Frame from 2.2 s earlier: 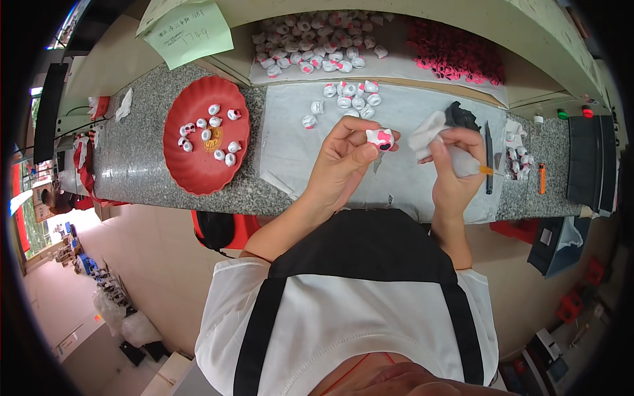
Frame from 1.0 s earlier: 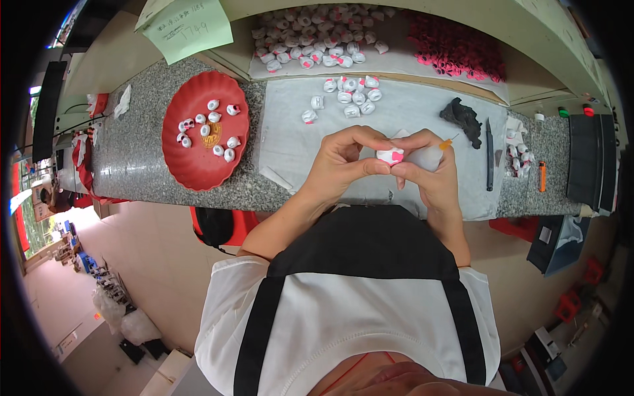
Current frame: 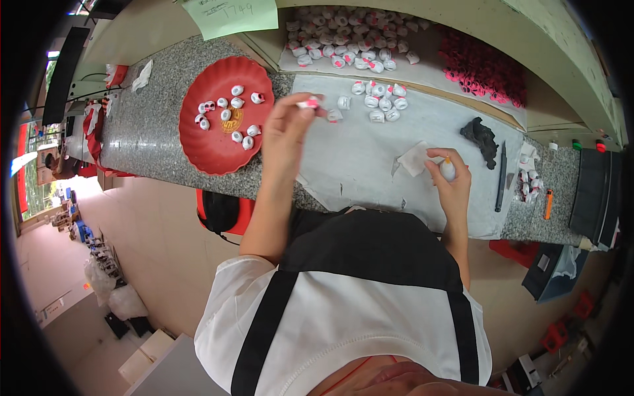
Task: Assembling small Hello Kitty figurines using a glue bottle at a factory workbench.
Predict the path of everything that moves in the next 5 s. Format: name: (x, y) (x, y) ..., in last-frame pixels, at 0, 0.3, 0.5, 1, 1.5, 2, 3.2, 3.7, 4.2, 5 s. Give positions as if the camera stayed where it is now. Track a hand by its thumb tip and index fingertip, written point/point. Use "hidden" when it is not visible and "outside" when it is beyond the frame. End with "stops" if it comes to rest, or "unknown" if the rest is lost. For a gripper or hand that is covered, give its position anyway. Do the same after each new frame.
glue bottle with orange nozzle: (447, 169) (440, 164) (443, 165) (466, 159) (486, 189) (466, 194) (465, 198) (465, 200) (478, 118) (466, 124)
white Hello Kitty head: (309, 104) (230, 114) stops
white Hello Kitty head: (376, 116) (376, 116) (380, 118) (389, 125) (404, 134) (405, 138) (409, 143) (409, 143) (363, 108) (387, 120)
left hand: (306, 111)/(308, 98) (306, 115)/(302, 100) (374, 126)/(379, 112) (383, 119)/(393, 110) (400, 148)/(403, 125) (400, 153)/(407, 128) (406, 160)/(404, 116) (406, 158)/(408, 118) (368, 124)/(358, 92) (387, 137)/(378, 104)
right hand: (428, 162)/(431, 154) (422, 159)/(425, 148) (425, 163)/(433, 143) (462, 172)/(471, 141) (484, 206)/(510, 179) (431, 208)/(485, 189) (433, 210)/(484, 192) (440, 212)/(484, 193) (467, 120)/(478, 108) (440, 115)/(440, 103)

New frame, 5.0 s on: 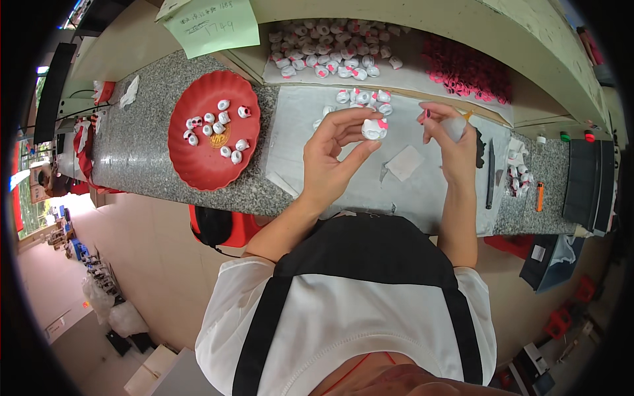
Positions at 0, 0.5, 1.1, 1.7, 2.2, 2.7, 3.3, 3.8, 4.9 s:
glue bottle with orange nozzle: (454, 128) (446, 158) (437, 152) (427, 163) (430, 163) (429, 162) (407, 154) (439, 142) (460, 209)
white Hello Kitty head: (374, 129) (388, 140) (392, 149) (398, 163) (400, 156) (397, 154) (353, 154) (236, 122) (236, 122)
white Hello Kitty head: (317, 125) (317, 125) (317, 125) (317, 125) (317, 125) (317, 125) (317, 125) (321, 125) (394, 147)
tiny pink sunglasses: (425, 115) (399, 158) (396, 147) hidden hidden hidden hidden hidden hidden
left hand: (375, 146)/(365, 114) (383, 155)/(379, 126) (386, 160)/(386, 137) (381, 173)/(387, 151) (387, 167)/(391, 145) (385, 164)/(388, 142) (360, 156)/(360, 141) (323, 134)/(326, 117) (394, 163)/(390, 128)
right hand: (428, 120)/(427, 108) (411, 162)/(417, 153) (400, 156)/(415, 146) (391, 176)/(397, 151) (397, 168)/(399, 144) (396, 168)/(397, 144) (383, 159)/(383, 134) (436, 151)/(442, 117) (436, 226)/(478, 200)

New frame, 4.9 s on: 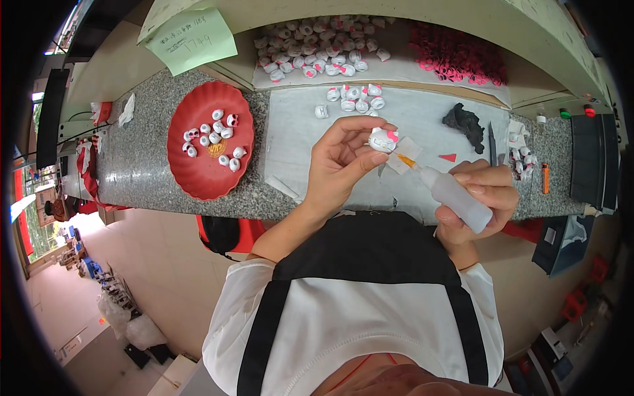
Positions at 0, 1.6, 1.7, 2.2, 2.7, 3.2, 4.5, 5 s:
glue bottle with orange nozzle: (456, 198) (452, 196) (449, 197) (457, 193) (452, 90) (443, 84) (428, 145) (414, 151)
white Hello Kitty head: (383, 140) (390, 147) (390, 147) (389, 143) (310, 108) (343, 120) (378, 141) (378, 148)
tiny pink sunglasses: hidden hidden hidden hidden hidden (415, 75) (383, 145) (386, 150)
left hand: (385, 156)/(379, 121) (393, 162)/(393, 132) (394, 163)/(395, 133) (391, 161)/(390, 128) (318, 123)/(301, 97) (352, 137)/(342, 108) (381, 154)/(379, 128) (373, 159)/(376, 136)
right hand: (431, 218)/(474, 188) (428, 214)/(473, 189) (426, 215)/(471, 189) (433, 207)/(474, 182) (445, 93)/(451, 80) (424, 88)/(427, 83) (395, 147)/(401, 141) (381, 164)/(383, 132)

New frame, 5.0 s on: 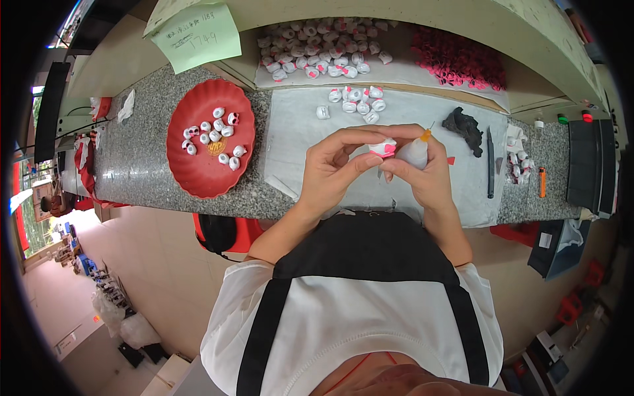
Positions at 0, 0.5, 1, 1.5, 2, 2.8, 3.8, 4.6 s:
glue bottle with orange nozzle: (415, 152) (422, 155) (423, 156) (420, 160) (415, 154) (439, 142) (471, 196) (455, 198)
white Hello Kitty head: (382, 148) (386, 156) (387, 154) (381, 163) (368, 163) (237, 106) stops
white Hello Kitty head: (323, 112) (323, 112) (323, 112) (323, 112) (323, 112) (323, 112) (390, 139) (391, 143)
left hand: (375, 160)/(379, 137) (380, 168)/(386, 148) (381, 165)/(385, 141) (379, 174)/(376, 152) (378, 174)/(378, 152) (306, 117)/(302, 102) (387, 154)/(389, 120) (386, 158)/(388, 127)
right hand: (383, 165)/(385, 133) (390, 172)/(391, 146) (394, 163)/(391, 139) (390, 174)/(386, 150) (386, 174)/(382, 149) (435, 148)/(437, 119) (455, 223)/(489, 186) (426, 215)/(475, 192)

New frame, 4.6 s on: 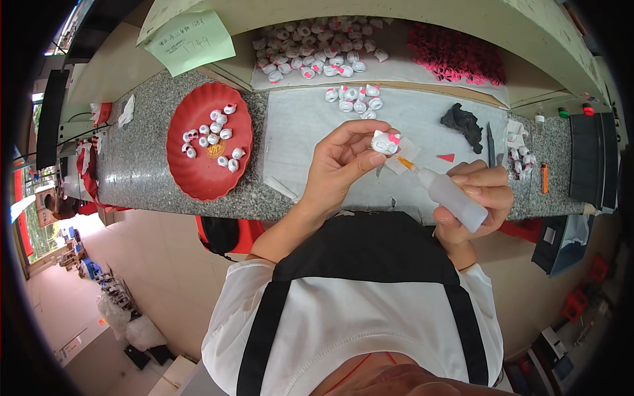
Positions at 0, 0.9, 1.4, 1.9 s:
glue bottle with orange nozzle: (452, 197) (453, 199) (452, 200) (468, 136)
white Hello Kitty head: (385, 143) (390, 147) (387, 147) (336, 116)
left hand: (382, 158)/(383, 125) (388, 165)/(391, 130) (389, 163)/(392, 133) (340, 132)/(333, 100)
right hand: (422, 214)/(472, 191) (425, 219)/(471, 195) (429, 219)/(472, 192) (454, 138)/(478, 131)

